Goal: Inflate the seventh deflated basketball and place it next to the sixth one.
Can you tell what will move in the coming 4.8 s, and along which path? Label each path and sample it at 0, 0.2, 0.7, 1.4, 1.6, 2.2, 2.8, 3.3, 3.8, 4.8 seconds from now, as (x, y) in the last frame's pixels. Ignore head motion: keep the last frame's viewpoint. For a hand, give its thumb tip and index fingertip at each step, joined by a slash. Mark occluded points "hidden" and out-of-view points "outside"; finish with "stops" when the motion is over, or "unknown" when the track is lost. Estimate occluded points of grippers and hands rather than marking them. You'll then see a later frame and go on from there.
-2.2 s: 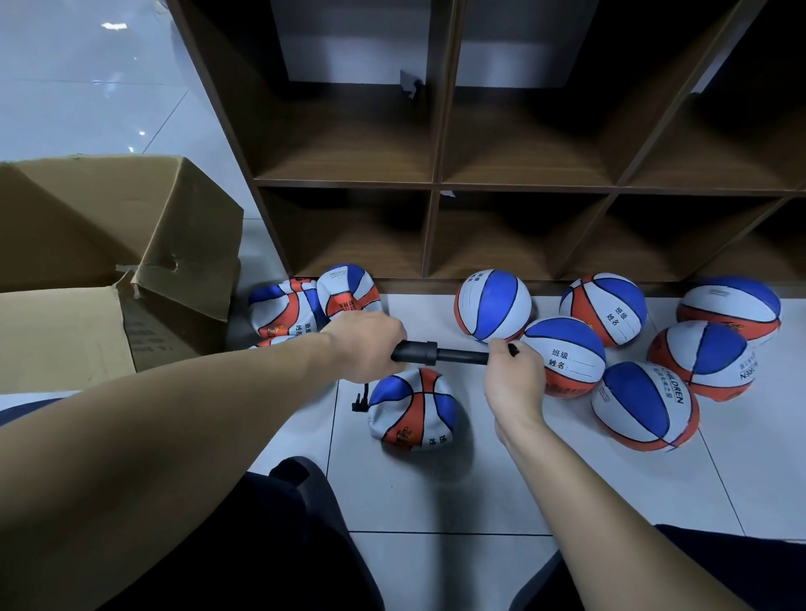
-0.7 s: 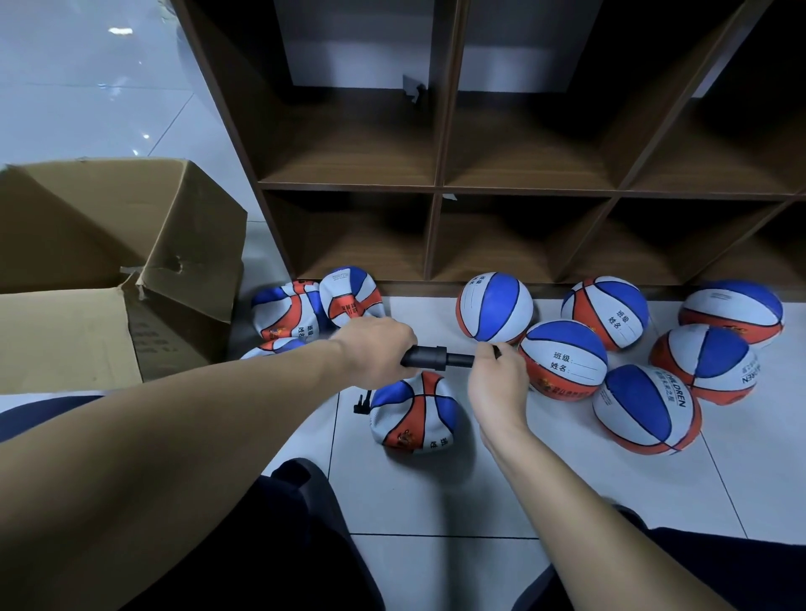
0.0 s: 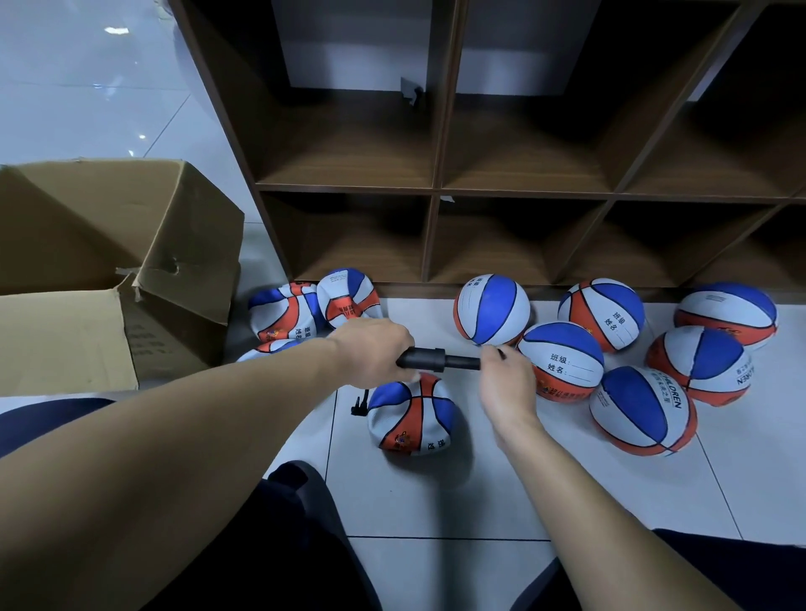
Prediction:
left hand: (416, 371)/(397, 366) (397, 361)/(380, 359) (426, 364)/(405, 362) (406, 367)/(390, 362) (395, 364)/(377, 359) (429, 369)/(411, 364) (401, 359)/(384, 355) (414, 364)/(399, 361) (429, 372)/(407, 367) (420, 362)/(404, 363)
right hand: (487, 353)/(489, 369) (515, 355)/(526, 367) (484, 346)/(486, 365) (491, 354)/(499, 370) (516, 350)/(520, 365) (472, 344)/(469, 366) (510, 343)/(520, 355) (492, 349)/(492, 366) (467, 343)/(463, 368) (468, 337)/(471, 366)

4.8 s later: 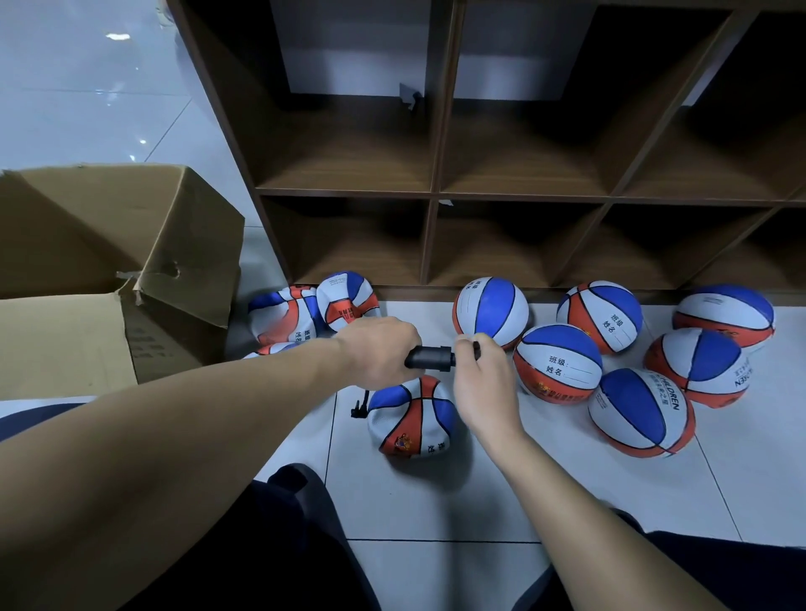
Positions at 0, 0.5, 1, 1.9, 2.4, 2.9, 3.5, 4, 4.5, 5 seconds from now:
left hand: (418, 365)/(403, 366) (403, 362)/(388, 360) (404, 362)/(390, 361) (397, 359)/(383, 355) (416, 362)/(400, 360) (428, 369)/(412, 364) (402, 355)/(390, 356) (427, 364)/(410, 365) (411, 362)/(394, 360) (411, 356)/(399, 360)
right hand: (466, 339)/(470, 368) (494, 348)/(500, 371) (493, 349)/(494, 370) (511, 343)/(518, 356) (496, 344)/(497, 363) (469, 344)/(467, 367) (514, 346)/(516, 362) (473, 343)/(472, 366) (497, 344)/(505, 360) (502, 339)/(504, 357)

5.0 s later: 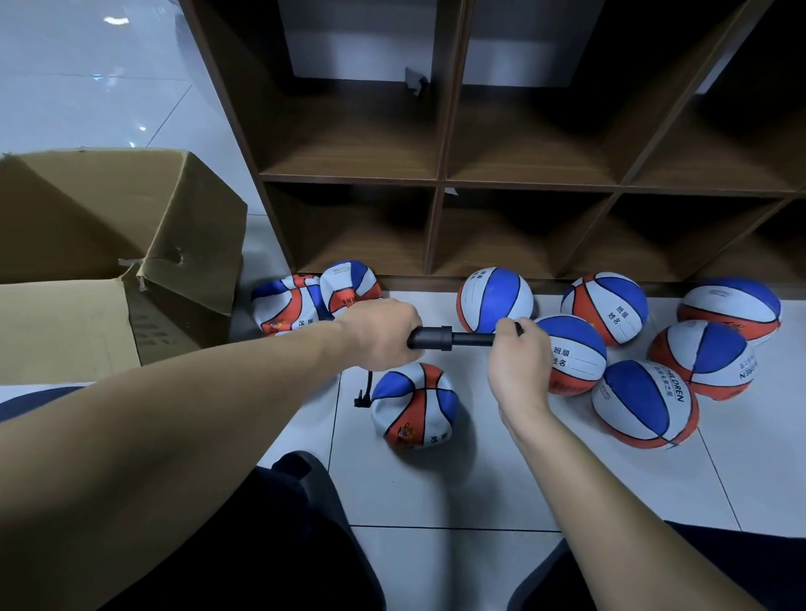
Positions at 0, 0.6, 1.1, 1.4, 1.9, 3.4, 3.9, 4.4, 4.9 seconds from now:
left hand: (416, 345)/(404, 349) (431, 353)/(416, 354) (400, 345)/(391, 346) (412, 348)/(402, 352) (422, 354)/(411, 356) (422, 359)/(409, 357) (412, 345)/(402, 348) (425, 355)/(415, 356) (398, 344)/(386, 343)
right hand: (508, 328)/(510, 346) (479, 327)/(479, 350) (517, 339)/(521, 353) (493, 332)/(492, 354) (474, 332)/(475, 352) (482, 334)/(487, 359) (504, 335)/(509, 354) (474, 336)/(470, 357) (514, 335)/(519, 351)

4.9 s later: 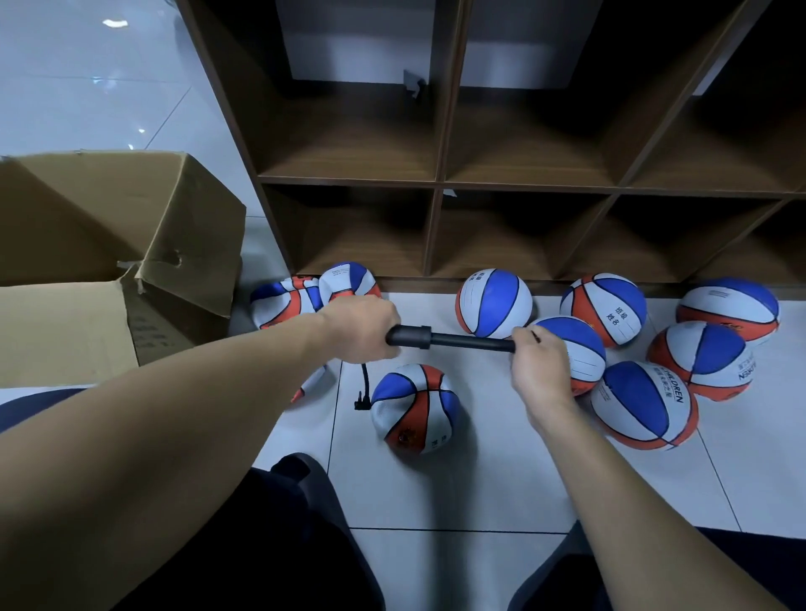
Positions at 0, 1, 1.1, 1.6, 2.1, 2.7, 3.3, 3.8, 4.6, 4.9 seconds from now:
black hand pump: (428, 338) (444, 350) (442, 348) (435, 335) (442, 345) (433, 330) (442, 341) (435, 337) (441, 345) (441, 345)
left hand: (397, 345)/(385, 345) (433, 353)/(418, 354) (432, 354)/(419, 354) (407, 341)/(392, 343) (430, 351)/(418, 353) (402, 348)/(388, 342) (426, 347)/(414, 348) (414, 349)/(399, 347) (425, 351)/(413, 354) (426, 352)/(416, 353)
right hand: (513, 337)/(518, 353) (481, 335)/(475, 358) (480, 331)/(477, 355) (524, 332)/(527, 348) (477, 330)/(477, 352) (526, 322)/(533, 334) (480, 326)/(479, 347) (491, 329)/(498, 346) (478, 328)/(474, 352) (475, 327)/(473, 351)

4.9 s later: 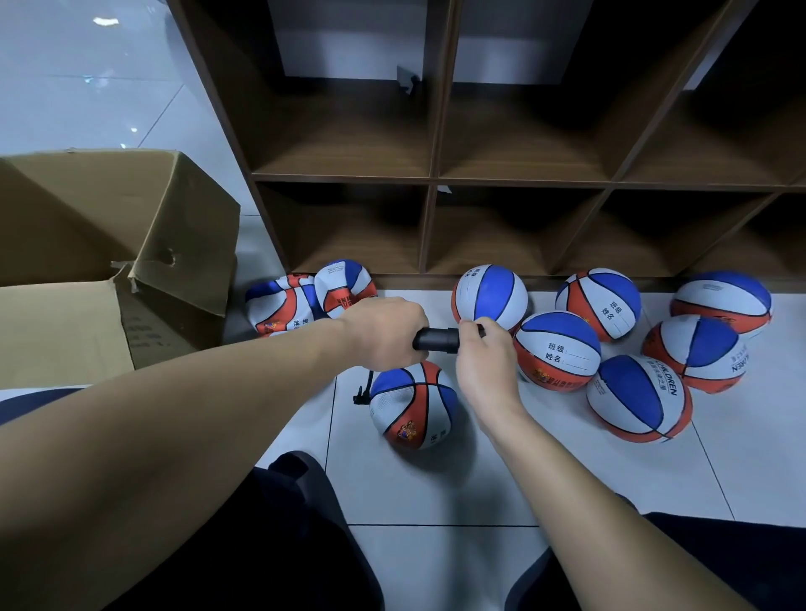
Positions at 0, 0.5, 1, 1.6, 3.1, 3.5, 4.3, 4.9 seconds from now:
left hand: (422, 348)/(412, 349) (392, 345)/(384, 346) (424, 351)/(411, 351) (400, 344)/(391, 344) (395, 339)/(388, 336) (409, 338)/(401, 342) (390, 337)/(384, 339) (426, 344)/(412, 348)
right hand: (470, 322)/(468, 346) (513, 336)/(519, 349) (471, 324)/(469, 350) (495, 329)/(500, 339) (523, 329)/(524, 345) (485, 330)/(485, 350) (516, 331)/(521, 348) (477, 324)/(471, 348)

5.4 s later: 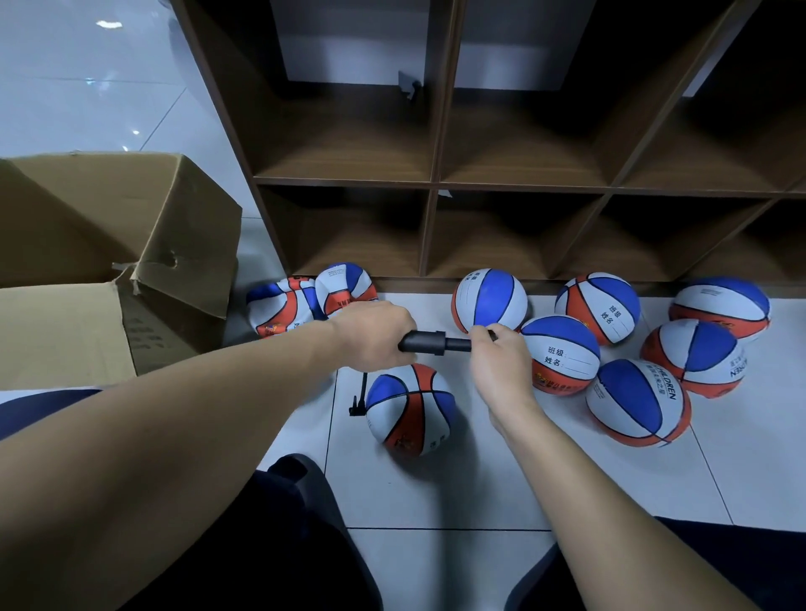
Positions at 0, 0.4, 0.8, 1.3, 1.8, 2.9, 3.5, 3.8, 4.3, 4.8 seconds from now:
left hand: (413, 351)/(398, 352) (395, 349)/(380, 351) (423, 358)/(412, 359) (405, 359)/(387, 357) (409, 354)/(393, 358) (391, 345)/(380, 349) (411, 357)/(403, 361) (411, 360)/(401, 364) (397, 346)/(389, 350) (421, 349)/(411, 353)
right hand: (478, 335)/(486, 352) (513, 336)/(513, 352) (472, 334)/(470, 357) (483, 333)/(489, 351) (502, 335)/(498, 355) (514, 338)/(516, 353) (467, 340)/(463, 359) (472, 345)/(472, 364) (508, 341)/(502, 359) (474, 332)/(469, 355)

